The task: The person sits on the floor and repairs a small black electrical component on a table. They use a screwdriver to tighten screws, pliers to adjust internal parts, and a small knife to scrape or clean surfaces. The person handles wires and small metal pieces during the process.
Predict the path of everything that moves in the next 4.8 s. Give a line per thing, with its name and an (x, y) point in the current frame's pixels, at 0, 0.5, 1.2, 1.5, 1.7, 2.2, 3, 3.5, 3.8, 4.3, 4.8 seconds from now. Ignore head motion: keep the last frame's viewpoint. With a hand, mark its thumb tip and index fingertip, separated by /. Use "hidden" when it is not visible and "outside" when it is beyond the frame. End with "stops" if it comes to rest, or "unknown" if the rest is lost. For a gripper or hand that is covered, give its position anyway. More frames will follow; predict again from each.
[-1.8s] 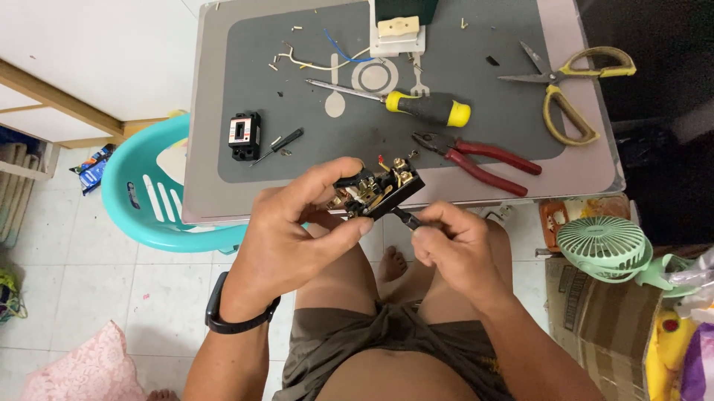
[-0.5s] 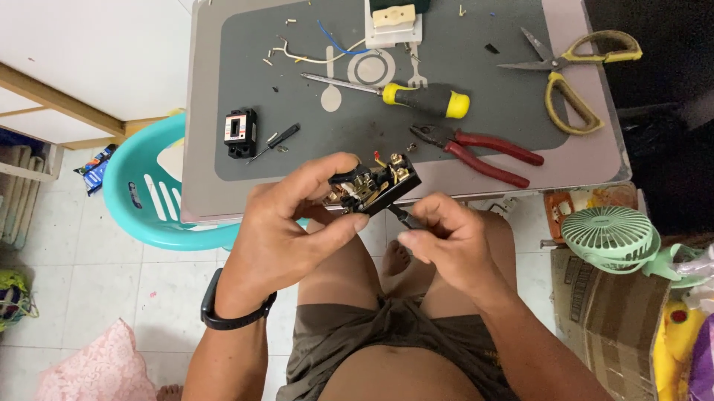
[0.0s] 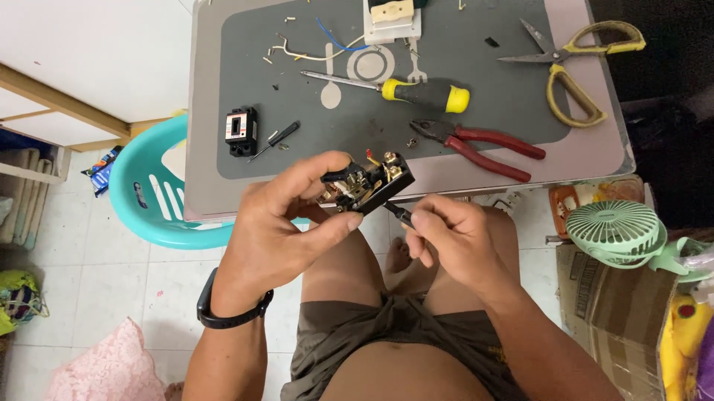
black electrical switch assembly with brass contacts: (369, 185) (388, 141) (390, 136) (417, 182) (416, 192) (411, 201) (358, 139) (341, 133) (344, 136) (340, 136) (346, 127)
black precision screwdriver with blue cap: (406, 218) (414, 187) (414, 182) (432, 226) (425, 224) (421, 228) (390, 195) (372, 179) (370, 175) (378, 199) (385, 184)
left hand: (354, 218)/(347, 162) (375, 172)/(374, 121) (377, 163)/(380, 115) (394, 206)/(402, 157) (391, 219)/(404, 171) (386, 227)/(400, 179) (346, 163)/(342, 121) (331, 155)/(328, 120) (331, 158)/(328, 120) (329, 164)/(325, 119) (325, 146)/(320, 107)
right hand: (416, 214)/(415, 239) (422, 194)/(414, 210) (420, 191)/(412, 205) (424, 222)/(416, 233) (421, 240)/(419, 236) (412, 239)/(414, 231) (386, 174)/(380, 193) (370, 167)/(365, 181) (363, 175)/(358, 179) (354, 175)/(354, 191) (366, 146)/(348, 154)

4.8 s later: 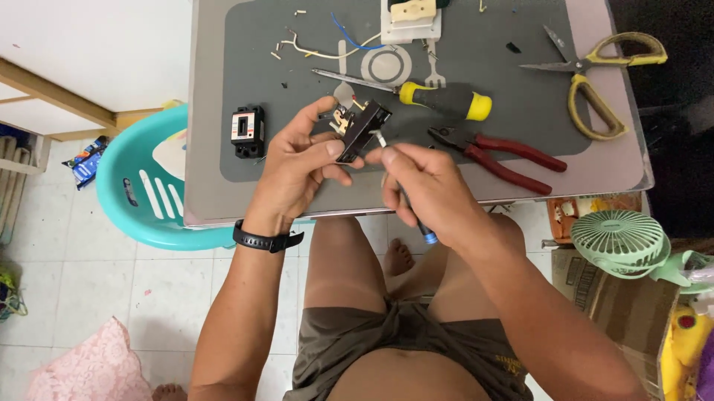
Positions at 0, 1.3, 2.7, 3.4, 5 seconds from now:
black electrical switch assembly with brass contacts: (359, 128) (342, 145) stops
black precision screwdriver with blue cap: (404, 192) (452, 114) (415, 60) (473, 54) hidden
left hand: (339, 149)/(333, 107) (331, 167)/(327, 111) (315, 167)/(286, 122) (327, 116)/(321, 94) (353, 178)/(343, 150)
right hand: (387, 152)/(365, 158) (439, 126)/(427, 90) (404, 59)/(403, 61) (477, 59)/(457, 57) unknown

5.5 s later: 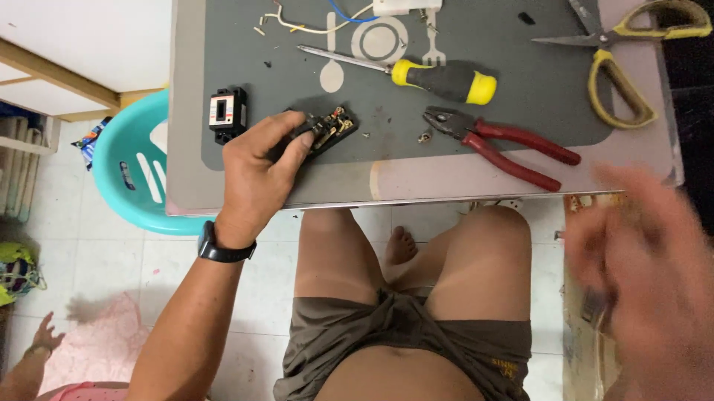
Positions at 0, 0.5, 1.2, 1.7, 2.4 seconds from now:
black precision screwdriver with blue cap: (597, 303) (518, 46) (511, 58) stops
right hand: (646, 223)/(595, 169) (501, 59)/(492, 27) (359, 116)/(341, 84) (328, 129)/(316, 119) (330, 124)/(323, 118)

